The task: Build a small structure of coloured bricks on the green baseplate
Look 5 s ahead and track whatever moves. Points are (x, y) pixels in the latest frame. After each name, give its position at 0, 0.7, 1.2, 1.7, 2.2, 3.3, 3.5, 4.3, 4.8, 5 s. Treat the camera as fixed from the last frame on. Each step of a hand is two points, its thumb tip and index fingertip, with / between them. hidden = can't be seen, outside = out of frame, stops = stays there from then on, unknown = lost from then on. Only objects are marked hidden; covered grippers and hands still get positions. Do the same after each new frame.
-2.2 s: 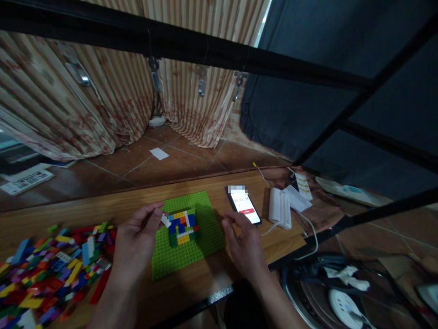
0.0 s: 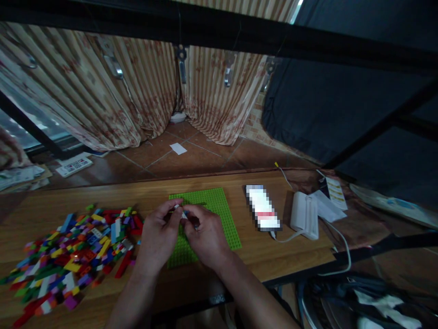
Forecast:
white long brick: (181, 211) (197, 199) (202, 203) (207, 205) (211, 218) (189, 221) (185, 224) hidden hidden hidden
left hand: (183, 208)/(185, 201) (176, 208)/(178, 200) (174, 214)/(181, 208) (181, 220)/(187, 214) (184, 223)/(189, 216) (179, 225)/(184, 217) (179, 227)/(184, 217) (180, 226)/(186, 234) (181, 224)/(187, 230) (183, 224)/(188, 232)
right hand: (185, 219)/(176, 211) (206, 206)/(201, 200) (212, 205)/(208, 203) (218, 206)/(213, 204) (220, 219)/(217, 214) (200, 222)/(196, 219) (197, 224)/(191, 224) (187, 236)/(185, 229) stops

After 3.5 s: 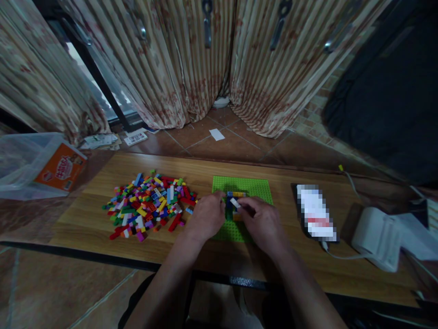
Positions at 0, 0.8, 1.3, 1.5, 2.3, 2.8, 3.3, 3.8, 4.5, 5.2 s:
white long brick: (235, 203) hidden hidden hidden hidden (227, 210) stops
left hand: (222, 204)/(226, 197) (223, 204)/(226, 213) (224, 203)/(228, 210) (226, 203)/(229, 211) (226, 203)/(229, 209) (228, 200)/(227, 212) (232, 207)/(230, 212) (233, 217)/(230, 215) (235, 219)/(230, 213) (182, 176)/(184, 176)
right hand: (241, 207)/(235, 205) (229, 215)/(226, 208) (229, 217)/(225, 207) (230, 216)/(227, 208) (230, 216)/(226, 210) (253, 197)/(249, 195) (262, 195)/(257, 192) (257, 196)/(253, 193) (254, 198)/(252, 194) (215, 210)/(211, 208)

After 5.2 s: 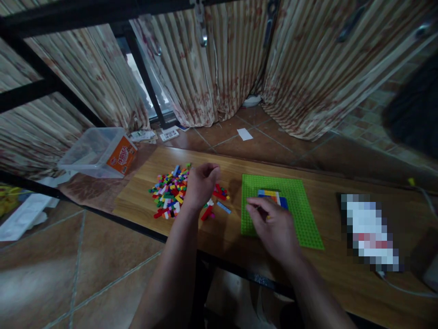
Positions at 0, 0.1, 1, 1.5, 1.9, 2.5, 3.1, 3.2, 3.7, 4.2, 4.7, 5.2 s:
light blue long brick: (224, 207) (224, 207) (223, 206) (250, 197) (271, 202) (265, 206) (264, 207) stops
left hand: (220, 170)/(221, 170) (221, 169)/(221, 169) (218, 164)/(216, 165) (226, 173)/(228, 175) (235, 181)/(238, 184) (236, 183)/(239, 187) (239, 186)/(243, 191) (244, 189)/(248, 194) (261, 199)/(255, 194) (264, 197)/(255, 192) (262, 198)/(255, 193) (237, 189)/(244, 192)
right hand: (249, 206)/(245, 204) (236, 211)/(231, 208) (229, 211)/(222, 206) (255, 206)/(250, 195) (275, 208)/(273, 201) (266, 212)/(266, 206) (275, 208)/(269, 204) (276, 209)/(269, 204) (275, 210)/(266, 206) (269, 211)/(266, 211) (267, 211)/(264, 212) (269, 203)/(266, 208)

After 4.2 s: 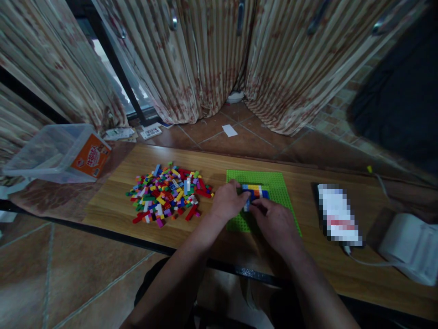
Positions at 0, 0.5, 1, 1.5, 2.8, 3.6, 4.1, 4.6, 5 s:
red long brick: (204, 194) (204, 194) hidden hidden (254, 201) (251, 204) stops
left hand: (248, 193)/(239, 188) (245, 194)/(239, 189) (221, 186)/(228, 189) (202, 197)/(209, 195) (238, 193)/(242, 194) (246, 194)/(241, 192) (250, 196)/(240, 191) (250, 196)/(241, 192) (245, 195)/(243, 197)
right hand: (252, 205)/(249, 206) (250, 206)/(248, 207) (252, 198)/(250, 203) (252, 198)/(249, 202) (255, 206)/(255, 207) (257, 203)/(250, 204) (255, 205)/(249, 204) (254, 204)/(250, 205) (281, 194)/(277, 193)

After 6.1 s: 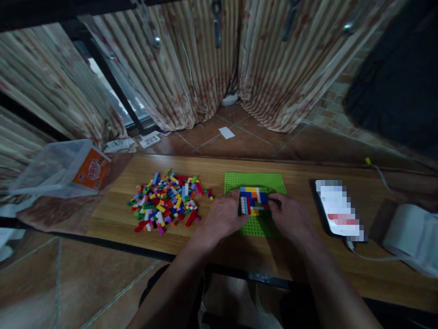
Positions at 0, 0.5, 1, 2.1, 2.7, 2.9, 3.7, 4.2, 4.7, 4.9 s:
small green brick: hidden hidden hidden hidden (271, 190) (280, 190) (264, 194) (253, 197) (252, 199) (251, 200)
left hand: (245, 214)/(242, 198) (230, 213)/(240, 200) (182, 195)/(189, 192) (228, 193)/(226, 191) (249, 192)/(245, 192) (241, 191)/(240, 192) (239, 193)/(240, 195) (238, 195)/(240, 196) stops
right hand: (271, 201)/(266, 199) (270, 200)/(268, 198) (268, 197)/(269, 197) (261, 192)/(254, 190) (274, 193)/(270, 190) (284, 192)/(279, 189) (268, 195)/(264, 193) (255, 199)/(251, 196) stops

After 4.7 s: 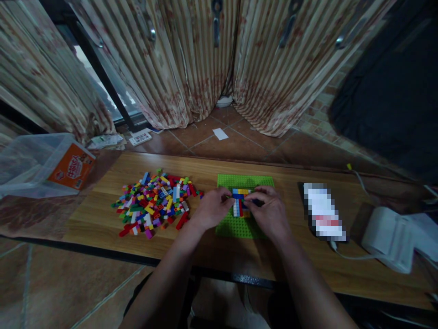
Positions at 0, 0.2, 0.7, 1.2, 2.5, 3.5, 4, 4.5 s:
left hand: (233, 200)/(234, 201) (234, 200)/(235, 200) (230, 200)/(233, 200) (220, 193)/(226, 195) (182, 190)/(187, 191) (233, 196)/(239, 194) (241, 204)/(244, 207) (242, 207)/(245, 209)
right hand: (247, 201)/(244, 200) (246, 200)/(244, 201) (255, 192)/(253, 192) (264, 187)/(262, 189) (258, 190)/(256, 192) (247, 202)/(244, 199) (251, 204)/(247, 197) (252, 203)/(247, 201)

